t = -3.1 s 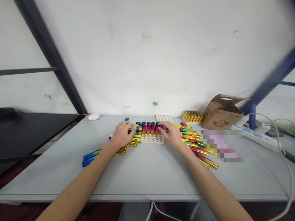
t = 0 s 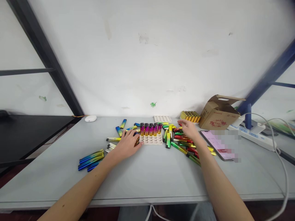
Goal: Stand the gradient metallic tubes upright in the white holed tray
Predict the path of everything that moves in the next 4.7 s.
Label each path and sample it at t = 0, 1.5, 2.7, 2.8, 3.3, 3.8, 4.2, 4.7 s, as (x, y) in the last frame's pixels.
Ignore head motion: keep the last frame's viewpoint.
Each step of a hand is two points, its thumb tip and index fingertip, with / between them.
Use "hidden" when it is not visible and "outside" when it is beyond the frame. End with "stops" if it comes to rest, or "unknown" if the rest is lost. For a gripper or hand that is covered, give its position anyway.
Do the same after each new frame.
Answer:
blue-gold gradient tube: hidden hidden hidden hidden (130, 132) (132, 131) (127, 128) (125, 127)
left hand: (142, 142)/(140, 139) (141, 142)/(140, 139) (139, 135)/(139, 132) (134, 131)/(136, 128) (122, 129)/(127, 126) (126, 132)/(127, 131) (124, 129)/(123, 129) (116, 121)/(119, 120)
right hand: (182, 124)/(177, 122) (186, 125)/(180, 123) (167, 131)/(169, 129) (168, 131)/(169, 129) (170, 130)/(168, 126) (169, 131)/(169, 125) stops

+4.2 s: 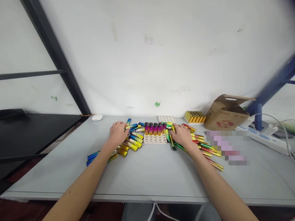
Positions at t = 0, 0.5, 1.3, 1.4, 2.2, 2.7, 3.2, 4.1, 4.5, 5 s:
blue-gold gradient tube: (132, 127) (129, 126) (129, 126) (129, 125) (127, 123) (153, 127) (165, 126) (171, 124) (174, 125) (174, 126)
left hand: (129, 128)/(128, 128) (122, 120)/(124, 119) (127, 127)/(126, 126) (128, 128)/(127, 126) (122, 121)/(123, 121) (147, 133)/(150, 127) (149, 138)/(153, 136) (146, 135)/(149, 134) stops
right hand: (173, 130)/(173, 126) (172, 130)/(173, 127) (174, 130)/(173, 126) (174, 130)/(173, 126) (174, 129)/(174, 125) (161, 129)/(151, 129) (165, 126)/(163, 124) (175, 115)/(169, 124) (175, 119)/(175, 128) (175, 119)/(174, 128)

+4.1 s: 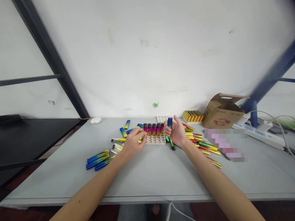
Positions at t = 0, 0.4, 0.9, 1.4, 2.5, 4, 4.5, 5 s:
blue-gold gradient tube: (170, 124) (173, 125) (173, 126) (172, 127) (164, 131) stops
blue-gold gradient tube: (131, 131) (131, 131) (131, 131) hidden (136, 129) (137, 125) (151, 136) (164, 133)
left hand: (145, 136)/(148, 135) (144, 136)/(147, 136) (145, 137)/(148, 137) (143, 134)/(146, 134) (137, 132)/(138, 132) (132, 123)/(131, 117) (149, 138)/(148, 129) (142, 133)/(145, 128)
right hand: (173, 116)/(168, 125) (173, 119)/(174, 128) (173, 119)/(173, 128) (173, 121)/(170, 129) (164, 130)/(162, 127) (165, 129)/(163, 125) (149, 143)/(150, 144) (163, 127)/(160, 131)

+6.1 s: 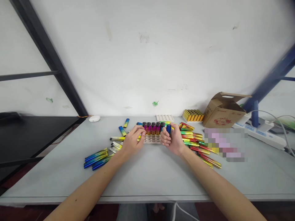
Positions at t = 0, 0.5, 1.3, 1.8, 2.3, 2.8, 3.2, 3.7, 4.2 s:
blue-gold gradient tube: (169, 129) (156, 129) (142, 131) stops
blue-gold gradient tube: (126, 123) (126, 123) (126, 123) (126, 123) (126, 123) (126, 123) (128, 126) (132, 127) (146, 122)
left hand: (143, 133)/(146, 134) (147, 137)/(149, 132) (140, 130)/(142, 125) (142, 132)/(142, 128) (142, 131)/(145, 128) (126, 126)/(125, 120) (129, 129)/(129, 130) (128, 130)/(130, 125) (143, 126)/(141, 123)
right hand: (168, 124)/(169, 135) (157, 132)/(154, 127) (156, 134)/(154, 127) (155, 135)/(152, 132) (157, 133)/(154, 132) (159, 131)/(157, 130) (159, 131)/(157, 131) (159, 131)/(156, 132) (156, 133)/(155, 124)

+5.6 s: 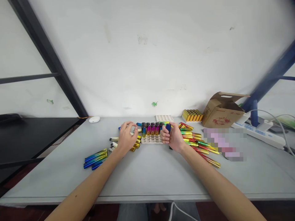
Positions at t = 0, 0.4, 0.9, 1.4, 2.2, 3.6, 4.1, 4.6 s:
blue-gold gradient tube: (168, 128) (168, 128) (165, 131) (153, 130) (148, 131) stops
blue-gold gradient tube: (120, 129) (120, 129) (120, 129) (120, 129) (120, 129) hidden (124, 129) (142, 125)
left hand: (135, 128)/(137, 127) (138, 130)/(138, 127) (139, 133)/(140, 131) (144, 132)/(143, 126) (145, 132)/(147, 129) (130, 128)/(130, 124) (124, 131)/(125, 127) (142, 131)/(136, 119)
right hand: (168, 122)/(169, 132) (168, 123)/(168, 132) (165, 126)/(166, 135) (155, 132)/(154, 126) (161, 128)/(159, 125) (160, 132)/(157, 125) (160, 132)/(157, 125) (156, 133)/(156, 124)

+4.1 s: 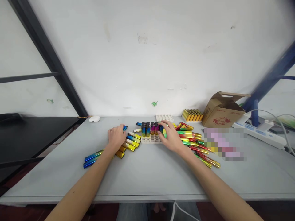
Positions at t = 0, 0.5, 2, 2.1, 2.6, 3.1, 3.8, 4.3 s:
blue-gold gradient tube: (124, 128) (143, 125) (173, 126) (172, 126) (173, 126) (163, 127) (152, 129) (152, 130)
left hand: (124, 131)/(125, 127) (142, 131)/(136, 119) (143, 131)/(142, 121) (143, 131)/(142, 123) (142, 131)/(142, 124) (138, 128)/(138, 122) (135, 130)/(138, 125) (139, 130)/(143, 125)
right hand: (160, 132)/(157, 125) (156, 133)/(156, 124) (174, 120)/(173, 131) (173, 120)/(173, 132) (174, 120)/(173, 131) (164, 122)/(162, 124) (157, 134)/(153, 128) (156, 134)/(153, 125)

